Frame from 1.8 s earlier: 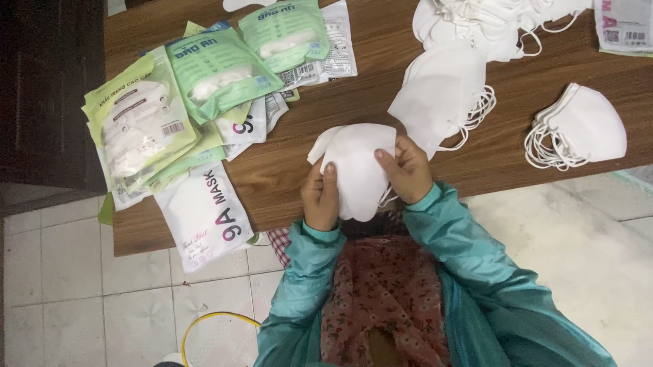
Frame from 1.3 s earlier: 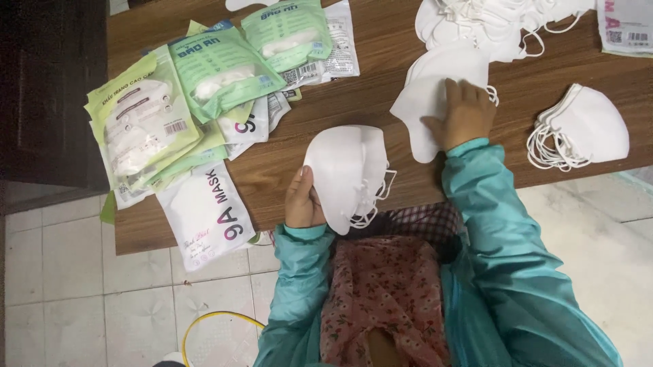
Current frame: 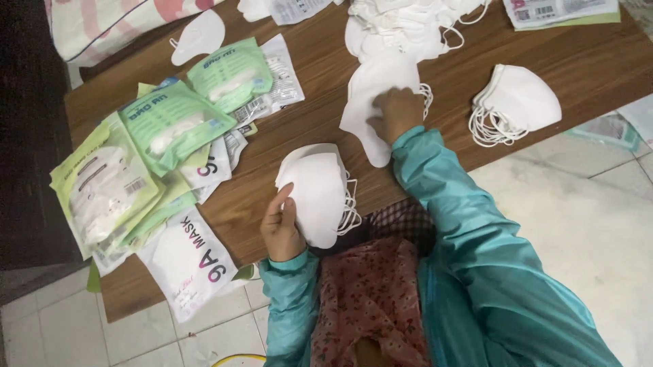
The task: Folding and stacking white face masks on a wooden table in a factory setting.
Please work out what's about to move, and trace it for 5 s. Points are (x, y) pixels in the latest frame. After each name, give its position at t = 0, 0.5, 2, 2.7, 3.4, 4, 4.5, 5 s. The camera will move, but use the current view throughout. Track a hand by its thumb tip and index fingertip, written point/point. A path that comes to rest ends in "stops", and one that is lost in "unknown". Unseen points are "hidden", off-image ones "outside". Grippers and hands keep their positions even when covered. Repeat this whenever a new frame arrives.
stack of white folded masks: (314, 194) (315, 194) (322, 200) (318, 204) (290, 207) (266, 212) (277, 212) (286, 204)
white folded mask: (375, 110) (373, 113) (329, 202) (329, 208) hidden hidden hidden hidden
small bunch of white masks: hidden hidden (272, 171) (272, 171) (272, 171) (273, 190) (318, 150) (347, 122)
left hand: (286, 200)/(284, 187) (286, 199)/(284, 186) (290, 198)/(288, 191) (289, 199)/(286, 195) (261, 207)/(241, 195) (245, 215)/(235, 197) (255, 217)/(249, 202) (262, 213)/(262, 198)
right hand: (372, 119)/(375, 105) (379, 114)/(383, 88) (343, 169)/(335, 159) (366, 167)/(341, 162) (365, 143)/(370, 128) (313, 186)/(321, 140) (356, 141)/(357, 98) (404, 88)/(403, 77)

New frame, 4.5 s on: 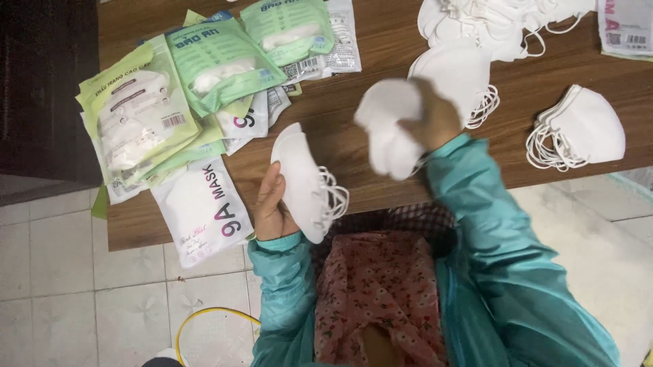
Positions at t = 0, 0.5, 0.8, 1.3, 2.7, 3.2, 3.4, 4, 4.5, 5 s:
stack of white folded masks: (303, 181) (317, 175) (318, 174) (352, 183) (350, 179) (350, 177) (338, 176) stops
small bunch of white masks: (390, 124) (430, 101) hidden hidden hidden hidden hidden hidden hidden hidden
white folded mask: hidden hidden (438, 99) (363, 181) hidden hidden hidden hidden hidden hidden
left hand: (281, 182)/(276, 165) (291, 179)/(293, 164) (296, 174)/(295, 162) (320, 175)/(324, 168) (318, 172)/(323, 165) (343, 178)/(340, 160) (333, 178)/(326, 159) stops
right hand: (400, 124)/(412, 78) (469, 77)/(472, 65) (475, 80)/(484, 68) (381, 153)/(385, 145) (367, 157)/(386, 122) (380, 141)/(380, 128) (434, 84)/(453, 55) (432, 94)/(463, 51) (431, 93)/(457, 64) (457, 66)/(464, 60)

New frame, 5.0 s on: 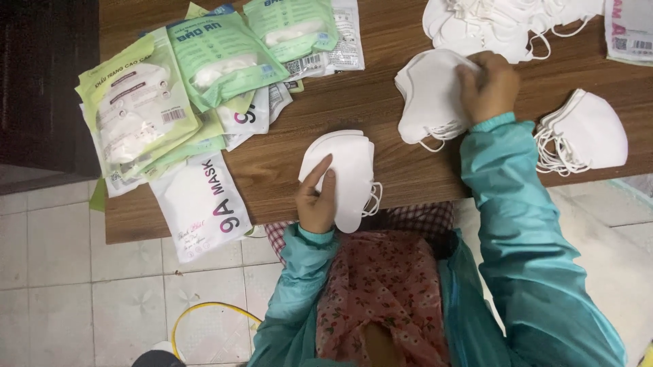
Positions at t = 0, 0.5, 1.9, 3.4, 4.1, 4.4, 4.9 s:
white folded mask: (435, 92) (367, 181) hidden hidden hidden hidden hidden
white folded mask: hidden hidden hidden (426, 92) (382, 148) (360, 176) hidden
left hand: (332, 175)/(330, 160) (333, 170)/(336, 161) (324, 175)/(328, 170) stops
right hand: (465, 67)/(471, 62) (381, 150)/(381, 144) (466, 60)/(470, 56) (435, 91)/(461, 59) (404, 132)/(419, 105) (376, 156)/(387, 131) (437, 85)/(459, 54)

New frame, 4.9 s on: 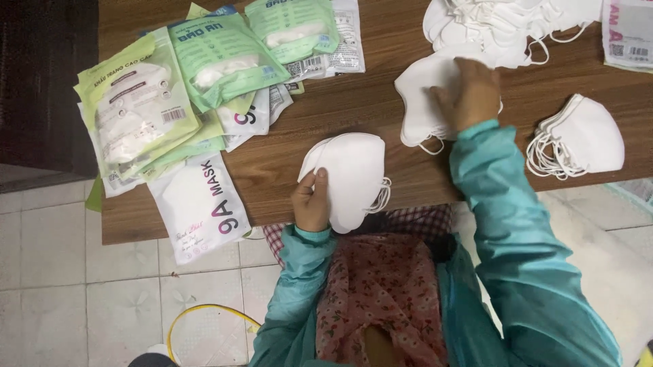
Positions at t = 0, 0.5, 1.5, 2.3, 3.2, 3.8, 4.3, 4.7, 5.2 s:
stack of white folded masks: (345, 179) (346, 181) (331, 180) (352, 179) (354, 168) (344, 165) (351, 157) (344, 166) (353, 158)
white folded mask: (424, 97) (424, 97) (385, 160) hidden hidden hidden hidden hidden hidden
white folded mask: hidden hidden hidden (436, 90) (431, 96) (414, 98) (422, 97) (414, 110) (431, 94)
left hand: (323, 173)/(327, 168) (323, 175)/(325, 168) (315, 169)/(320, 164) (324, 169)/(328, 169) (337, 158)/(330, 158) (317, 162)/(320, 156) (331, 151)/(317, 147) (326, 154)/(320, 146) (326, 153)/(327, 146)
right hand: (436, 89)/(457, 59) (435, 95)/(462, 49) (414, 130)/(420, 126) (417, 111)/(424, 101) (465, 81)/(472, 72) (426, 97)/(439, 83) (434, 86)/(434, 79) (438, 89)/(443, 75) (461, 73)/(453, 63)

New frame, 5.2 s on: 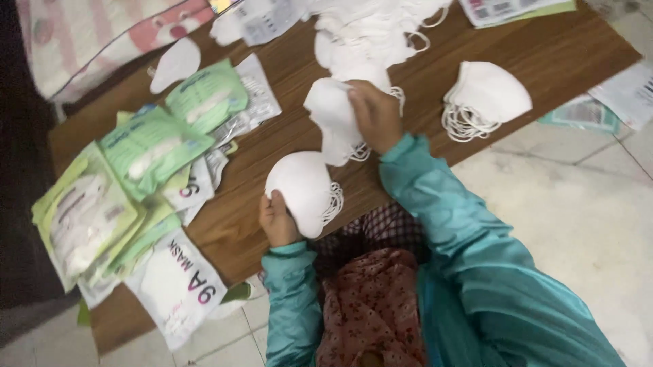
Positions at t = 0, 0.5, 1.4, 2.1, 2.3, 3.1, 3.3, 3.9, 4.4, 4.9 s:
stack of white folded masks: (301, 191) (302, 196) (264, 217) (295, 202) (295, 204) (302, 203) stops
white folded mask: (334, 117) (310, 188) hidden hidden hidden hidden hidden hidden hidden hidden
small bunch of white masks: hidden hidden (297, 185) (342, 114) hidden hidden hidden hidden hidden hidden
white folded mask: hidden hidden hidden hidden (338, 114) (306, 202) hidden hidden hidden hidden
white folded mask: hidden hidden hidden hidden hidden (333, 117) (333, 117) (334, 118) (310, 191) hidden
left hand: (274, 194)/(275, 187) (274, 198)/(281, 187) (236, 225)/(233, 211) (274, 204)/(268, 192) (274, 204)/(269, 192) (273, 201)/(275, 193) (271, 201)/(274, 192) (268, 201)/(271, 194) (268, 200)/(274, 194) (267, 199)/(276, 196)
right hand: (351, 92)/(343, 87) (324, 152)/(317, 152) (295, 186)/(307, 169) (360, 99)/(361, 86) (359, 94)/(356, 90) (344, 109)/(348, 89) (358, 115)/(360, 81) (352, 100)/(351, 94) (316, 161)/(319, 154) (320, 146)/(320, 136)

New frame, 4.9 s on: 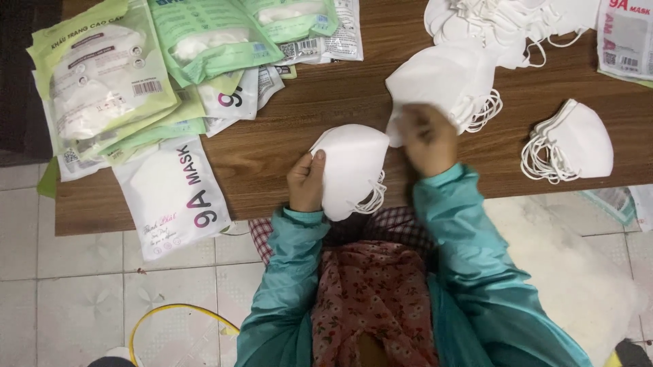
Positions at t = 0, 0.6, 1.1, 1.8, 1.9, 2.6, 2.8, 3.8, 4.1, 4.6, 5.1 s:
white folded mask: (426, 84) (419, 97) (393, 132) (356, 171) hidden hidden hidden hidden hidden hidden hidden
white folded mask: hidden hidden hidden hidden (418, 92) (419, 95) (419, 95) (364, 165) (359, 169) hidden hidden
left hand: (316, 152)/(325, 152) (319, 155)/(323, 150) (322, 154)/(317, 137) (318, 156)/(323, 150) (323, 157)/(324, 150) (325, 158)/(326, 150) (326, 158)/(326, 150) (320, 155)/(329, 154) stops
right hand: (400, 119)/(404, 108) (439, 99)/(453, 84) (420, 120)/(450, 83) (431, 100)/(439, 80) (439, 89)/(458, 62) (440, 96)/(455, 67) (448, 91)/(453, 70) (393, 130)/(390, 127) (385, 136)/(380, 134) (440, 87)/(451, 73) (442, 99)/(450, 93)

